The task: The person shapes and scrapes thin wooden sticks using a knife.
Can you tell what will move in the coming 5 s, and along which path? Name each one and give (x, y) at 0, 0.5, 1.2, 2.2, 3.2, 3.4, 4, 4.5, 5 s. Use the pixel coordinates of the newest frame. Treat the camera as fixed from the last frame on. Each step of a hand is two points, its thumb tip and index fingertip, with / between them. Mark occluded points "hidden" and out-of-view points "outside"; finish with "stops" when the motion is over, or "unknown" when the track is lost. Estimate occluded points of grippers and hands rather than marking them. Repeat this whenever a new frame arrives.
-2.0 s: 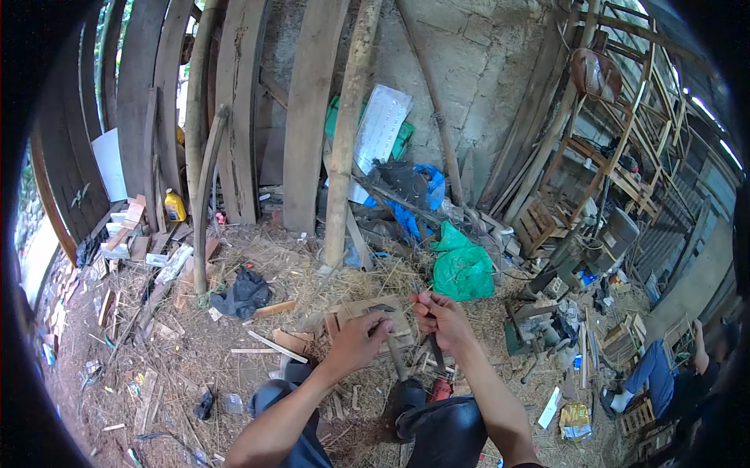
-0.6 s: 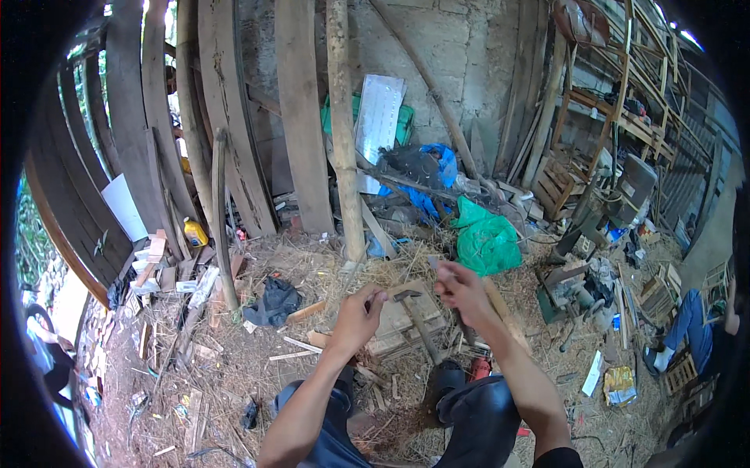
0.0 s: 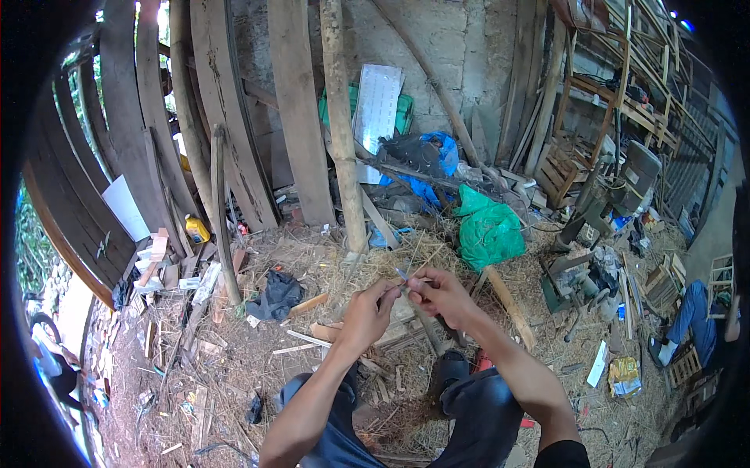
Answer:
dark-handled knife: (428, 303) (461, 290) (433, 292) (405, 298) (416, 282) (421, 284) (424, 282) (438, 290) (435, 288)
thin wooden stick: (409, 281) (409, 273) (399, 271) (452, 263) (337, 252) (339, 258) (372, 235) (410, 275) (413, 278)
left hand: (395, 292)/(393, 290) (382, 285)/(385, 283) (385, 285)/(388, 281) (406, 305)/(396, 294) (357, 264)/(364, 266) (341, 261)/(348, 262) (372, 270)/(378, 266) (399, 289)/(401, 285) (401, 292)/(404, 293)
right hand: (413, 282)/(408, 286) (451, 253)/(441, 263) (423, 284)/(425, 283) (470, 240)/(464, 250) (401, 294)/(403, 293) (405, 297)/(411, 293) (416, 270)/(404, 276) (426, 261)/(416, 264) (421, 268)/(417, 275)

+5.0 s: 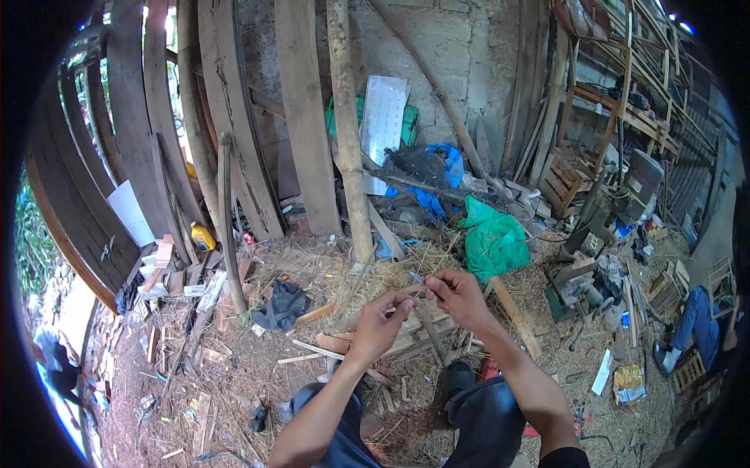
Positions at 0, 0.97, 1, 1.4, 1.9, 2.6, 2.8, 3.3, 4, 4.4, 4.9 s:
dark-handled knife: (443, 300) (464, 297) (455, 300) (446, 308) (467, 302) (450, 306) (455, 304) (462, 295) (455, 297) (450, 309) (470, 294)
thin wooden stick: (422, 290) (423, 286) (423, 289) (422, 292) (430, 286) (425, 291) (428, 288) (438, 282) (429, 285) stops
left hand: (410, 304)/(412, 304) (404, 308)/(404, 306) (405, 309)/(404, 307) (405, 304)/(404, 299) (407, 310)/(408, 304) (401, 306)/(400, 307) (406, 308)/(406, 308) (412, 307)/(411, 306) (404, 307)/(404, 308) (397, 311)/(398, 312) (404, 311)/(405, 312)
right hand: (429, 280)/(425, 287) (443, 274)/(439, 284) (444, 274)/(440, 285) (429, 285)/(421, 289) (452, 269)/(444, 274) (438, 279)/(429, 283) (441, 278)/(437, 287) (446, 274)/(444, 282) (439, 275)/(433, 282) (437, 278)/(431, 286) (454, 265)/(447, 269)

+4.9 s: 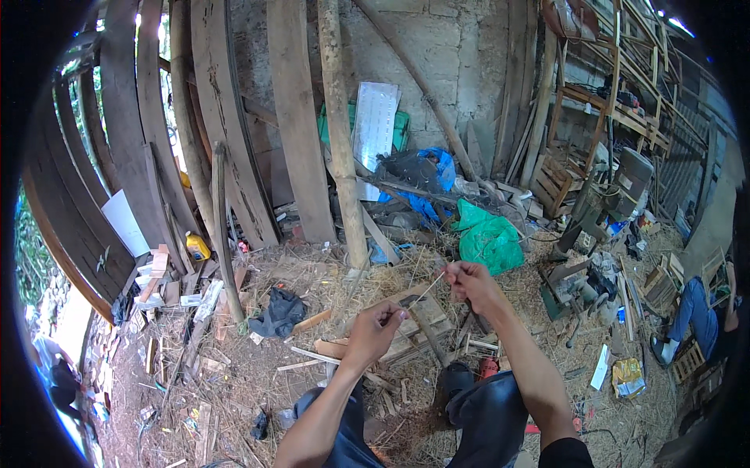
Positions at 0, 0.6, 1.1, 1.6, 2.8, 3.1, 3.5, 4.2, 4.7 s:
dark-handled knife: (466, 296) (454, 306) (463, 302) (466, 302) (461, 304) (465, 296) (477, 270) (445, 292) (441, 314)
thin wooden stick: (428, 289) (414, 291) (421, 288) (429, 287) (424, 290) (427, 286) (405, 292) (361, 270) (403, 234)
left hand: (403, 315)/(404, 315) (394, 307)/(390, 306) (394, 310)/(393, 306) (398, 313)/(404, 306) (403, 312)/(400, 310) (399, 311)/(397, 310) (385, 308)/(383, 307) (376, 278)/(374, 269) (404, 286)/(403, 283)
right hand: (450, 268)/(443, 273) (441, 274)/(431, 269) (455, 266)/(446, 270) (457, 267)/(447, 273) (446, 272)/(438, 275) (452, 267)/(446, 272) (459, 267)/(466, 262) (430, 295)/(435, 294) (413, 287)/(410, 287)

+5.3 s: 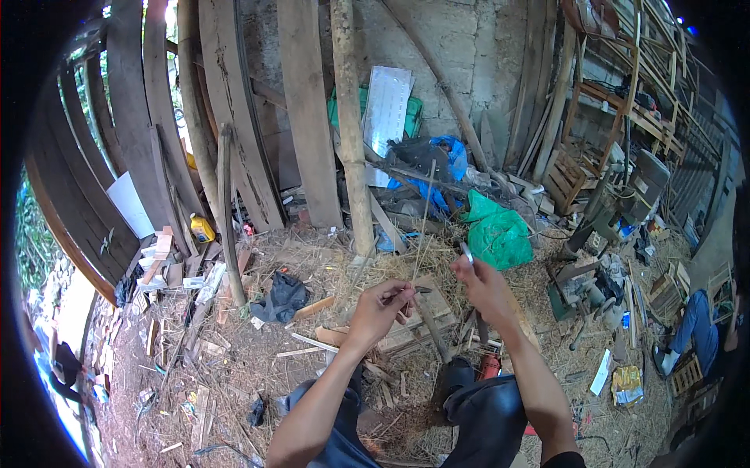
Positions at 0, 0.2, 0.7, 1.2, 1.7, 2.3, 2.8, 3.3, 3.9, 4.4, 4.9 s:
dark-handled knife: (476, 295) (451, 305) (465, 295) (467, 303) (471, 307) (455, 304) (445, 307) (463, 306) (463, 306) (458, 303) (476, 298)
thin wooden stick: (423, 228) (435, 233) (446, 267) (456, 258) (460, 256) (456, 255) (447, 259) (453, 260) (452, 263) (451, 260) (461, 260)
left hand: (412, 292)/(414, 291) (414, 293)/(414, 292) (410, 309)/(411, 306) (413, 304)/(409, 300) (417, 305)/(415, 302) (419, 302)/(416, 300) (411, 303)/(411, 305) (414, 305)/(417, 308) (412, 310)/(407, 307) (402, 308)/(396, 307) (391, 309)/(389, 304)
right hand: (462, 260)/(453, 264) (438, 281)/(425, 278) (445, 271)/(440, 277) (451, 272)/(444, 274) (452, 271)/(448, 275) (436, 282)/(432, 288) (426, 294)/(422, 299) (448, 273)/(442, 277) (453, 268)/(446, 272) (447, 272)/(440, 275) (466, 263)/(460, 265)

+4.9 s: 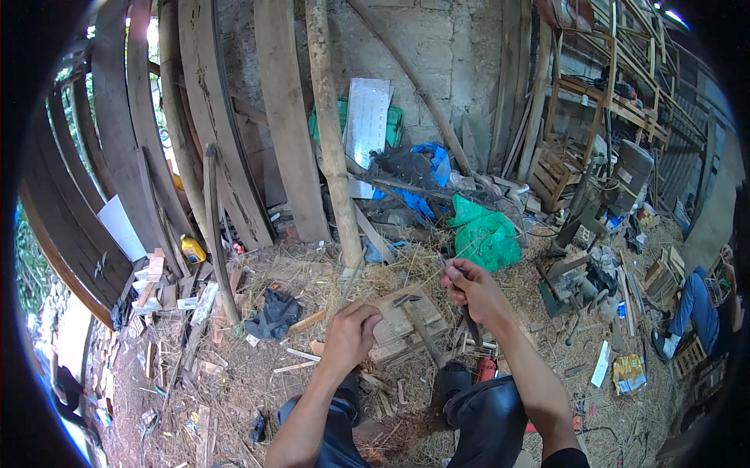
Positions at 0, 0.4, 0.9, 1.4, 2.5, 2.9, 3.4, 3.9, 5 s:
dark-handled knife: (463, 303) (475, 295) (434, 311) (428, 312) (427, 318) (436, 307) (449, 304) (466, 297) (447, 308)
thin wooden stick: (445, 267) (436, 285) (412, 295) (404, 296) (407, 305) (408, 304) (414, 300) (414, 293) (414, 293)
left hand: (379, 319)/(377, 314) (378, 326)/(378, 324) (395, 310)/(392, 309) (391, 310)/(389, 309) (391, 316)/(389, 316) (393, 318)/(392, 319) (394, 319)/(392, 319) (384, 315)/(383, 318) (393, 312)/(394, 313)
right hand: (451, 269)/(445, 272) (467, 261)/(463, 266) (417, 290)/(412, 291) (411, 294)/(407, 298) (412, 301)/(410, 308) (423, 283)/(421, 292) (435, 275)/(434, 284) (460, 258)/(450, 261) (443, 268)/(430, 274)

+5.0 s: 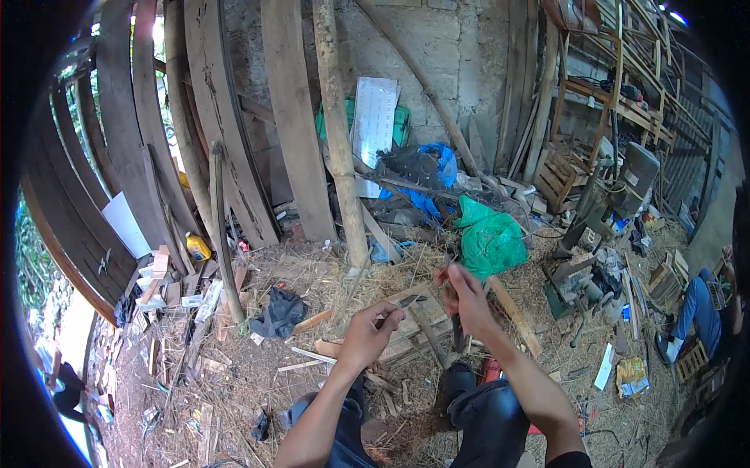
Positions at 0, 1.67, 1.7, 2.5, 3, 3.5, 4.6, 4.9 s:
dark-handled knife: (455, 310) (445, 315) (444, 315) (466, 296) (445, 298) (447, 291) (438, 306) (438, 302)
right hand: (452, 269)/(438, 275) (425, 291)/(423, 299) (427, 292)/(425, 299) (456, 267)/(444, 277) (431, 282)/(427, 282) (436, 277)/(431, 286) (432, 284)/(424, 293) (427, 289)/(422, 295)

